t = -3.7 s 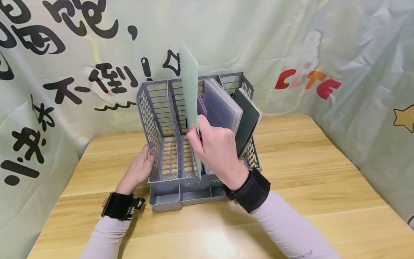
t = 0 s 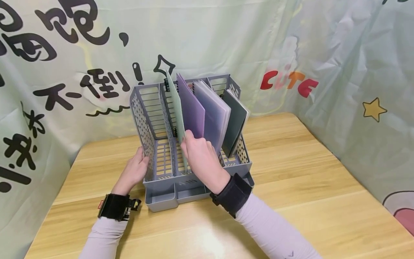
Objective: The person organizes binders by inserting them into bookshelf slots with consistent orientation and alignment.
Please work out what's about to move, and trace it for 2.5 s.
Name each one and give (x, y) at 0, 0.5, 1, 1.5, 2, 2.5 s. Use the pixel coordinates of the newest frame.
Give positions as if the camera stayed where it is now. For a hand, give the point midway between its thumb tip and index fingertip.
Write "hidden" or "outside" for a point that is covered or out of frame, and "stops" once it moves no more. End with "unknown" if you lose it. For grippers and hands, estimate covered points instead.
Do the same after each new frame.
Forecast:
light green spiral notebook: (179, 117) (183, 120) (187, 121) (189, 122) (189, 121) hidden
right hand: (190, 142) (192, 147) (194, 155) (198, 161) (202, 155) unknown

